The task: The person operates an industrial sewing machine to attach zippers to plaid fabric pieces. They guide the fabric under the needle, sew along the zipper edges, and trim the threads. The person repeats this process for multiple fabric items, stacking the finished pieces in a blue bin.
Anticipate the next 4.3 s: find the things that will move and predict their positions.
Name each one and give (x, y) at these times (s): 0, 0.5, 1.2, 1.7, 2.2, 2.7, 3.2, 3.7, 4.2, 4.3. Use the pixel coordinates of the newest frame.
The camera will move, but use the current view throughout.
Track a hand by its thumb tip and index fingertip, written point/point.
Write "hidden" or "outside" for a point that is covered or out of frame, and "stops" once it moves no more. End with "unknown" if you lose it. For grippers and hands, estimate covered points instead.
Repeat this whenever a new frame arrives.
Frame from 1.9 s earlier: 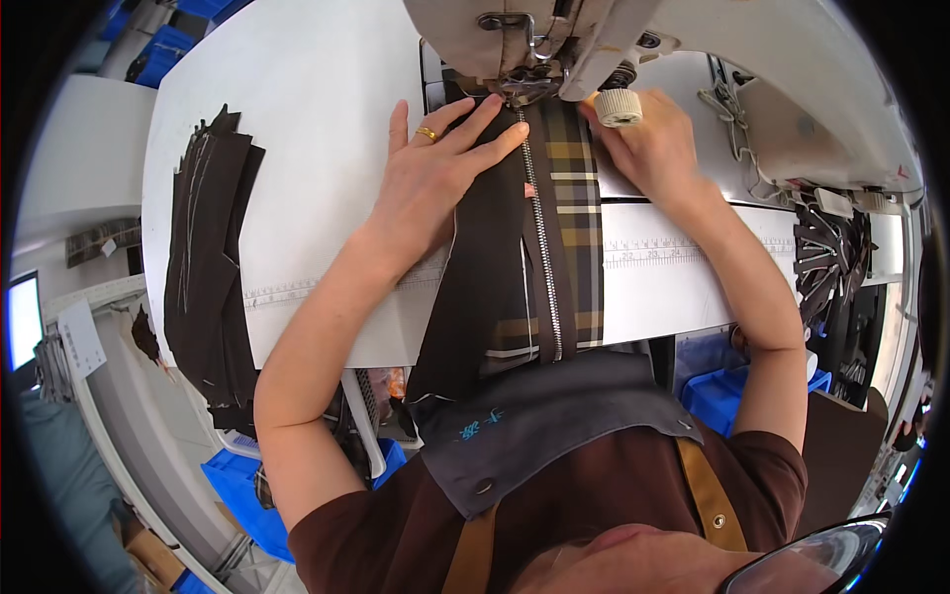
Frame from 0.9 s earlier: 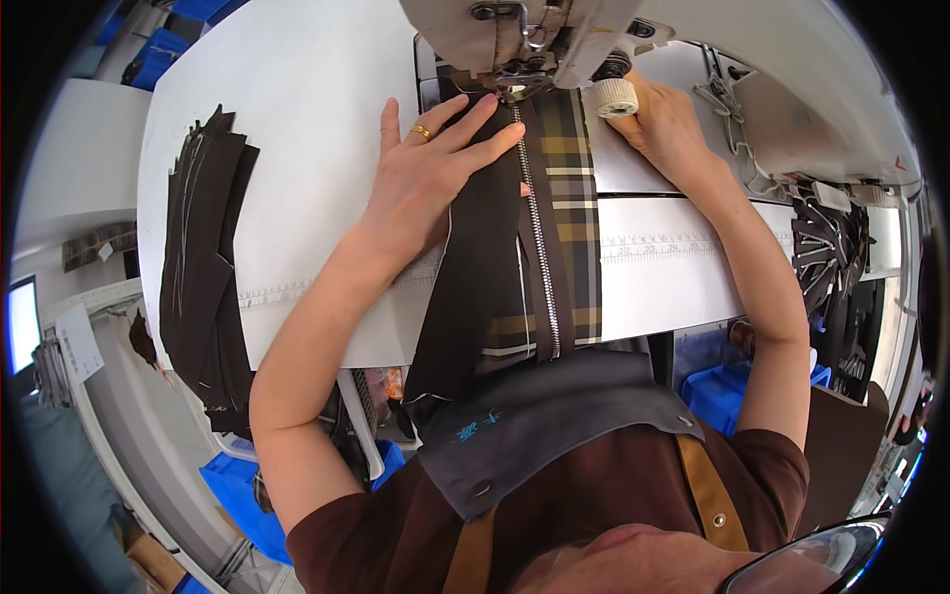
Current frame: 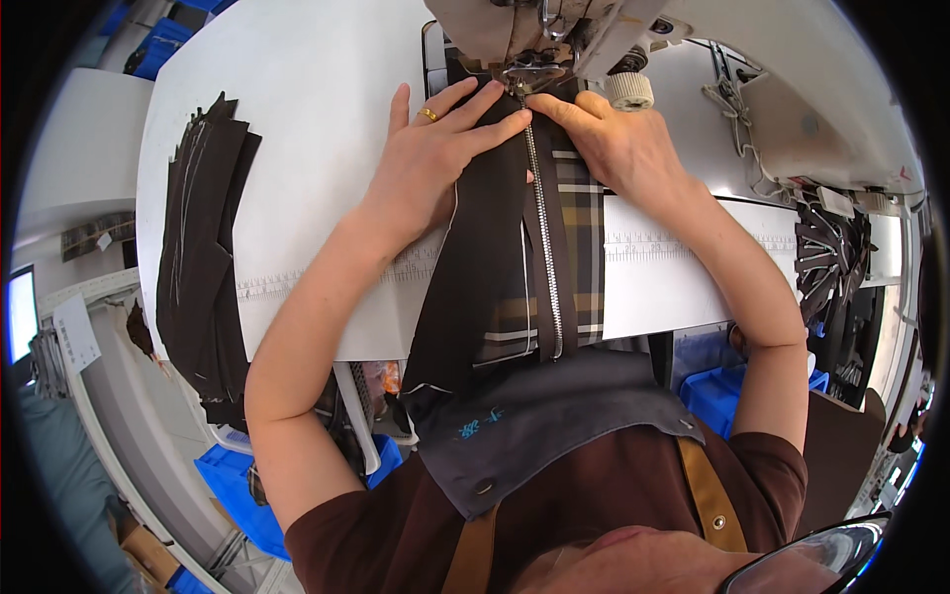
plaid fabric panel: (582, 230) (582, 227) (591, 242) (595, 244) (598, 243) (596, 242) (596, 256) (591, 259) (586, 248) (584, 243)
brown zipper with metal teeth: (543, 226) (544, 217) (556, 230) (561, 249) (564, 254) (563, 253) (554, 261) (543, 262) (540, 239) (538, 238)
dark brown fabric strip: (484, 241) (480, 241) (481, 249) (489, 258) (499, 246) (499, 247) (501, 257) (502, 257) (499, 245) (499, 244)
left hand: (494, 173)/(521, 117) (460, 343)/(495, 310) (462, 329)/(496, 301) (473, 338)/(499, 311) (496, 331)/(518, 313) (487, 332)/(519, 311) stops
right hand: (569, 126)/(541, 101) (586, 338)/(551, 324) (575, 346)/(567, 333) (566, 343)/(539, 322) (556, 351)/(538, 331) (570, 351)/(548, 328) (577, 368)/(560, 360) (554, 374)/(546, 364) (575, 375)/(557, 356) (570, 354)/(549, 327)

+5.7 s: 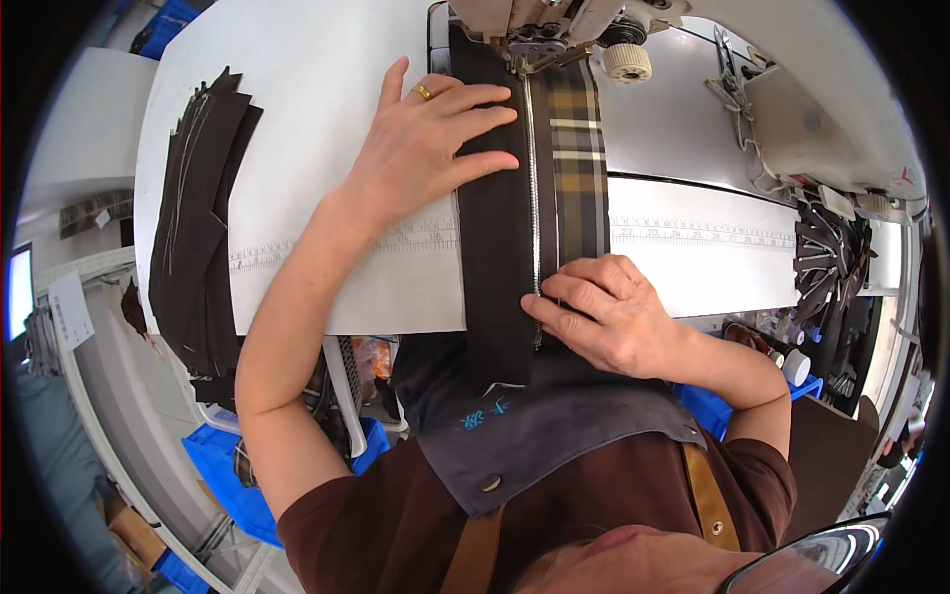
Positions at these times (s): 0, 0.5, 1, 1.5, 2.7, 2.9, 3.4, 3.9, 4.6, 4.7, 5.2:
plaid fabric panel: (579, 200) (579, 165) (545, 275) (534, 226) (524, 186) (526, 185) (522, 187) (522, 189) (483, 130) (495, 137) (521, 153)
brown zipper with metal teeth: (534, 205) (532, 179) (530, 133) (527, 102) (526, 93) (530, 92) (524, 90) (521, 88) (516, 85) (518, 85) (522, 91)
dark brown fabric strip: (496, 208) (496, 200) (498, 186) (475, 72) (469, 52) (472, 48) (471, 52) (471, 50) hidden hidden hidden
left hand: (505, 161)/(501, 118) (505, 163)/(515, 109) (510, 155)/(512, 111) (509, 142)/(517, 112) (495, 112)/(515, 93) (497, 107)/(516, 90) (496, 106)/(503, 92) (501, 101)/(502, 89) (488, 74)/(493, 71) stops
right hand: (561, 328)/(532, 301) (549, 313)/(528, 264) (553, 234)/(532, 197) (548, 155)/(529, 124) (583, 76)/(569, 79) (567, 70)/(551, 86) (551, 113)/(534, 90) (525, 104)/(538, 96) (490, 195)/(490, 172) (515, 208)/(510, 185) (540, 241)/(531, 219)

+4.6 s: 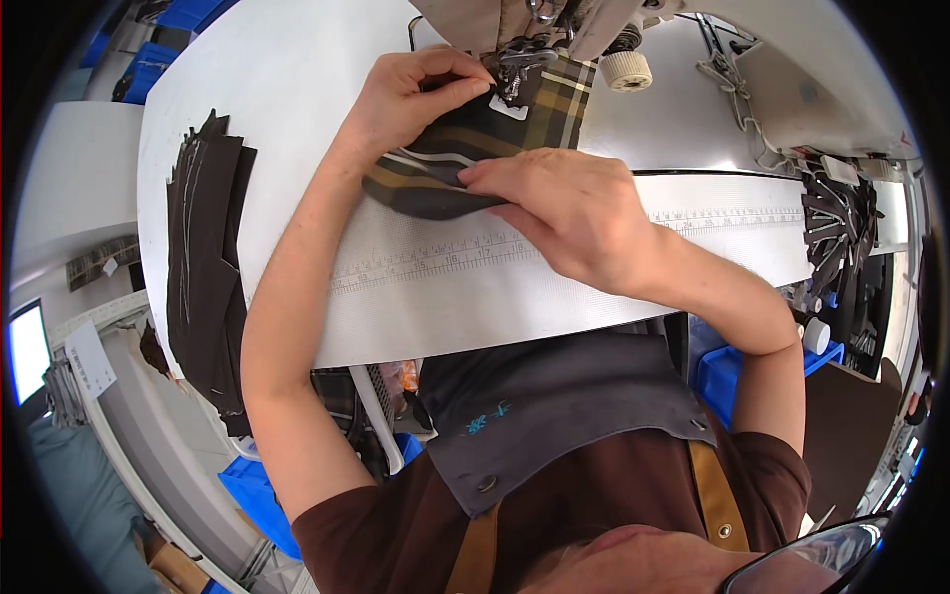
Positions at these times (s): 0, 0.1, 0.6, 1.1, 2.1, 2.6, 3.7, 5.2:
plaid fabric panel: (482, 146) (495, 150) (523, 163) (528, 161) (529, 163) (534, 185) (532, 190) (522, 162)
left hand: (479, 85)/(483, 81) (483, 91)/(484, 88) (483, 88)/(484, 85) (490, 94)/(491, 91) (492, 100)/(495, 95) (493, 118)/(501, 106) (474, 120)/(503, 102) (461, 98)/(489, 90)
right hand: (499, 213)/(496, 191) (526, 223)/(517, 201) (554, 248)/(542, 228) (559, 246)/(548, 226) (563, 249)/(547, 226) (552, 99)/(540, 88) (560, 129)/(526, 104) unknown

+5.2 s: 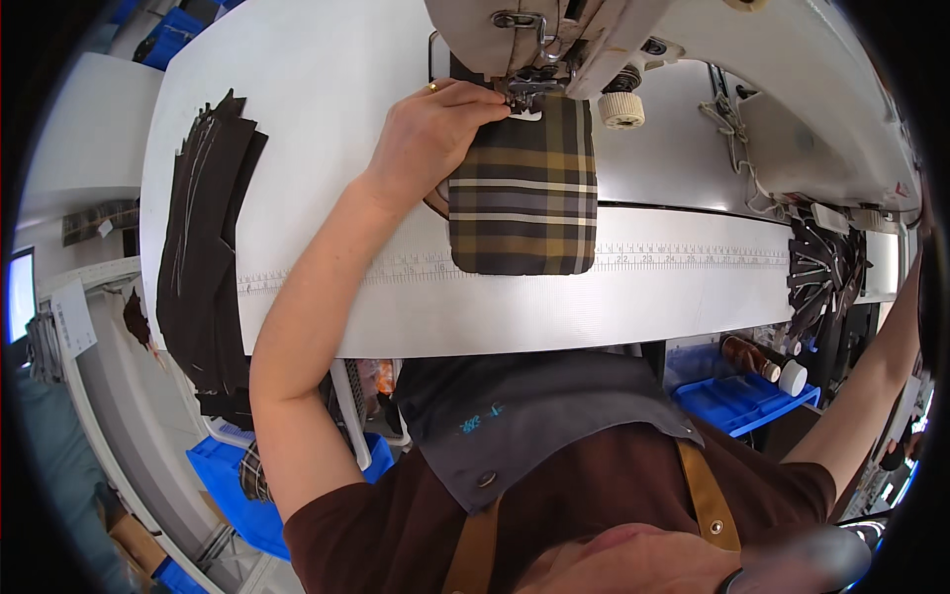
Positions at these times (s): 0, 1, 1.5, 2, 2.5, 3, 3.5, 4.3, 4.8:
plaid fabric panel: (522, 181) (526, 181) (524, 183) (524, 167) (452, 99) (445, 230) (469, 242) (496, 234) (494, 228)
brown zipper with metal teeth: (524, 104) (526, 104) (528, 106) (435, 44) (360, 10) (492, 265) (521, 250) (542, 259) (542, 252)
dark brown fabric strip: (468, 71) (470, 71) (475, 73) (477, 82) (345, 45) (531, 265) (562, 282) (579, 260) (577, 253)
left hand: (473, 113)/(501, 108) (479, 114)/(503, 107) (477, 113)/(500, 111) (475, 12)/(477, 10) outside (465, 424)/(488, 382) (534, 356)/(540, 292) (487, 137)/(497, 105) (502, 147)/(507, 114)

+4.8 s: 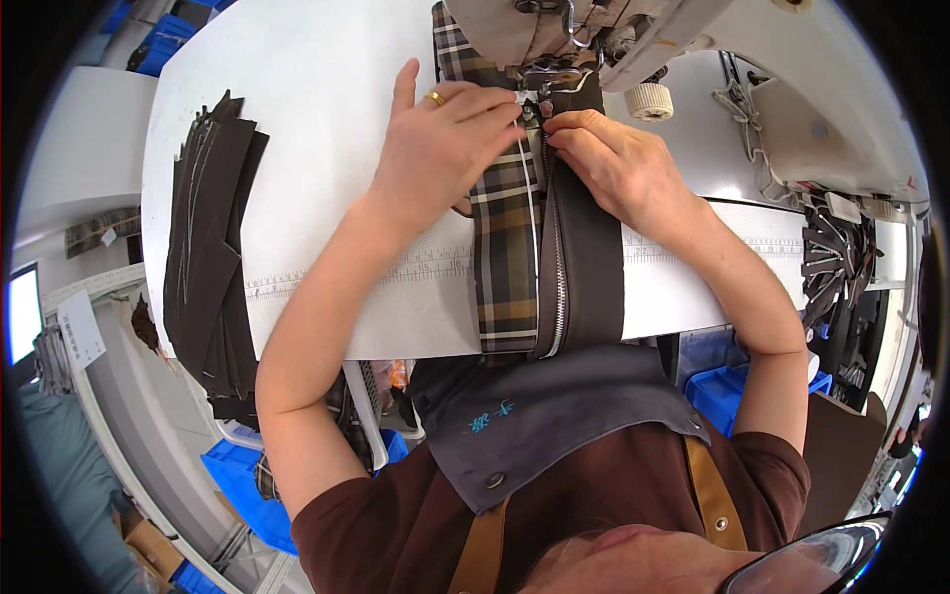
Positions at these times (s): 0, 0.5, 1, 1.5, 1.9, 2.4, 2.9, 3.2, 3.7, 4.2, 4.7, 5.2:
plaid fabric panel: (506, 223) (503, 222) (501, 230) (504, 243) (505, 247) (521, 182) (519, 182) (510, 185) (504, 220) (459, 52) hidden hidden
brown zipper with metal teeth: (557, 245) (555, 237) (550, 231) (548, 236) (550, 236) (569, 215) (569, 216) (567, 223) (556, 234) (552, 240) (545, 227) (542, 234)
dark brown fabric strip: hidden hidden hidden hidden hidden hidden (224, 287) (226, 306) (403, 350) (496, 263) (497, 236) (490, 236)
left hand: (510, 139)/(514, 105) (517, 150)/(519, 117) (511, 146)/(520, 117) (507, 166)/(521, 140) (510, 144)/(524, 122) (302, 242)/(291, 216) (229, 271)/(203, 256) (256, 292)/(242, 276) (373, 365)/(402, 307) (486, 187)/(519, 139) (477, 150)/(516, 122) (473, 148)/(511, 117)
right hand: (569, 155)/(562, 137) (570, 152)/(567, 139) (577, 149)/(576, 123) (546, 181)/(540, 139) (549, 177)/(538, 136) (572, 163)/(554, 127) (568, 162)/(550, 124) (567, 162)/(550, 124) (554, 169)/(542, 134) (552, 178)/(540, 140) (551, 184)/(548, 143) (548, 188)/(544, 146)

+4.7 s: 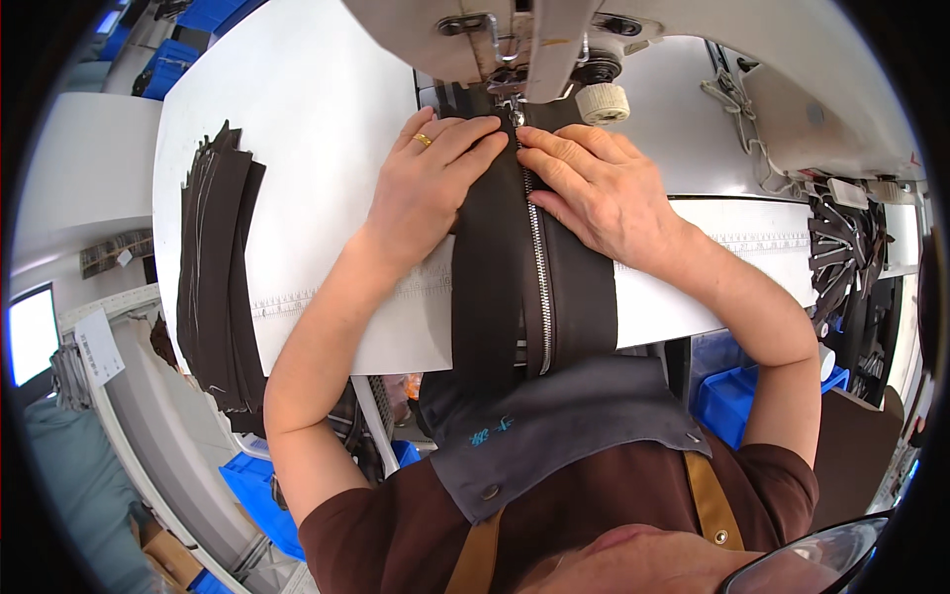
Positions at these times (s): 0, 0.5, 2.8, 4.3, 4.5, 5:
dark brown fabric strip: (579, 267) (577, 270) (564, 230) (575, 236) stops
left hand: (464, 166)/(499, 134) (460, 164)/(494, 131) (490, 191)/(510, 127) (492, 185)/(519, 127) (491, 190)/(521, 138) (489, 196)/(522, 148)
right hand: (539, 194)/(532, 154) (537, 199)/(529, 157) (874, 186)/(869, 121) (534, 99)/(538, 102) (530, 106)/(526, 91) (529, 116)/(532, 98)

